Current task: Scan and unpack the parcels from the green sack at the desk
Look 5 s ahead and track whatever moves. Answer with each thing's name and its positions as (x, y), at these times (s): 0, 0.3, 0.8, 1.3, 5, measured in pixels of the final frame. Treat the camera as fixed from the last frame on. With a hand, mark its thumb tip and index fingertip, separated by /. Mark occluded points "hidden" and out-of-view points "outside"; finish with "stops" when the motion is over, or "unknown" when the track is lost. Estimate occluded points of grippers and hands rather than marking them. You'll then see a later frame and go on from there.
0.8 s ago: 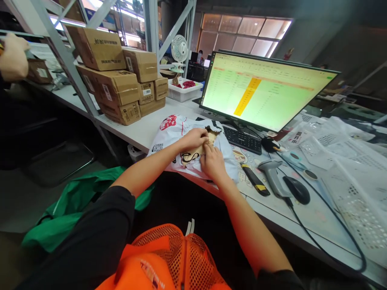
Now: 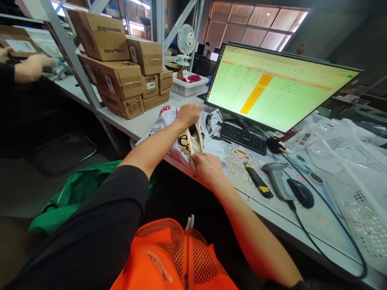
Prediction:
white plastic mailer with red print: (187, 141) (201, 150) (198, 158) (193, 158) hidden
left hand: (202, 106)/(198, 112) (181, 93)/(178, 100) (218, 131)/(216, 131) (217, 147)/(217, 140) (134, 201)/(131, 220)
right hand: (190, 159)/(193, 164) (189, 189)/(190, 196) (225, 148)/(225, 145) (221, 142)/(225, 136) unknown

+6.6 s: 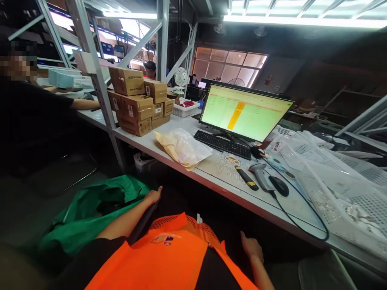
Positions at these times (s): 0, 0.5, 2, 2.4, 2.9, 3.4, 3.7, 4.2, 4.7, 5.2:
cream and clear Sbeauty pouch: (183, 147) (180, 145) (185, 151) (185, 151) (186, 151) (168, 113) (169, 107) (147, 103) (155, 107) (171, 116)
cream and clear Sbeauty pouch: hidden hidden hidden hidden hidden (193, 145) (193, 145) (191, 149) (217, 171) (211, 173)
gray handheld barcode scanner: (261, 176) (259, 173) (219, 162) (230, 158) (254, 167) (253, 170) (248, 166) (242, 158) stops
left hand: (160, 187)/(156, 199) (196, 162)/(201, 151) (197, 173)/(193, 160) (195, 175)/(193, 162) (186, 164)/(187, 167) (154, 115)/(155, 117) (154, 114)/(156, 116) (132, 110)/(135, 112) (141, 113)/(144, 114) (157, 115)/(159, 118)
right hand: (241, 230)/(243, 240) (260, 173)/(264, 173) (220, 168)/(226, 171) (231, 164)/(233, 167) (253, 173)/(259, 174) (250, 176)/(258, 174) (245, 169)/(252, 164) (190, 179)/(193, 165) (226, 142)/(226, 145) (220, 161)/(220, 156)

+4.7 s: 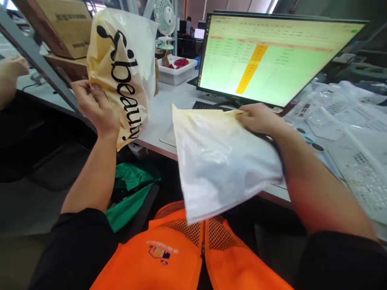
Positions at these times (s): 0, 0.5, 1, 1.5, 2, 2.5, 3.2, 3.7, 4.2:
cream and clear Sbeauty pouch: (123, 72) (155, 85) (162, 87) (189, 128) (188, 129) (188, 129) (188, 131) (188, 134) (188, 135)
cream and clear Sbeauty pouch: (225, 161) (216, 157) (212, 153) (222, 159) stops
gray handheld barcode scanner: (276, 152) (276, 152) (276, 152) (276, 152) (272, 151) (271, 149) (269, 157) (271, 140) (274, 141)
left hand: (90, 86)/(96, 87) (123, 86)/(128, 90) (138, 92)/(141, 93) (205, 155)/(205, 150) (206, 159)/(205, 153) (206, 158)/(205, 153) (205, 158)/(205, 153) (204, 158)/(205, 152) (206, 165)/(204, 154)
right hand: (239, 116)/(238, 121) (228, 141)/(227, 134) (224, 172)/(225, 162) (263, 171)/(260, 166) (278, 158)/(284, 155) (269, 158)/(280, 153) (277, 148)/(288, 150) (264, 149)/(269, 151) (269, 141)/(275, 137)

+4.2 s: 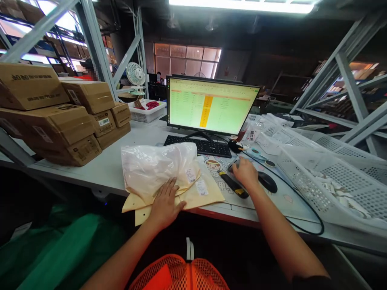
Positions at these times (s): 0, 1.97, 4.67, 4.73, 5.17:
gray handheld barcode scanner: (235, 165) (240, 171) hidden hidden hidden
left hand: (182, 201)/(179, 188) (142, 233)/(142, 229) unknown

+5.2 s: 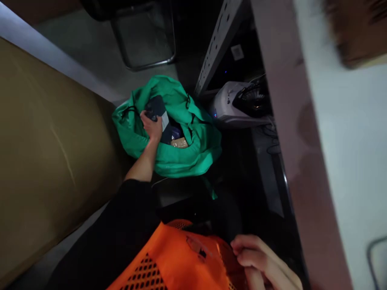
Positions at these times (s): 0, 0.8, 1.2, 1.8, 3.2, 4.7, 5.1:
dark gray plastic mailer: (158, 115) outside outside outside hidden outside outside
left hand: (157, 118)/(146, 111) outside outside outside unknown

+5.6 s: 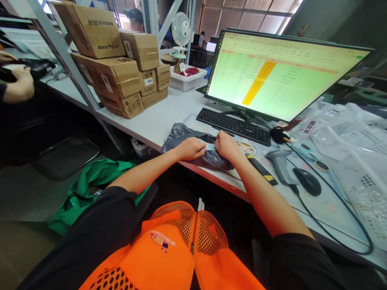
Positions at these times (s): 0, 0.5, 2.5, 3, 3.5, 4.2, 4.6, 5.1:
gray handheld barcode scanner: (282, 167) (282, 167) (282, 167) (279, 155) (283, 155) (289, 155) (293, 155) (293, 155)
light blue product pouch: (210, 147) (203, 155) (222, 149) (218, 162) (217, 161) (218, 164) (219, 164) (225, 174)
left hand: (206, 150)/(203, 153) (210, 174)/(203, 174) (202, 166)/(208, 154) (207, 181)/(219, 170) (198, 176)/(211, 165) (199, 173)/(211, 165) (199, 173)/(211, 165) (203, 179)/(210, 173)
right hand: (217, 140)/(216, 137) (199, 136)/(200, 139) unknown

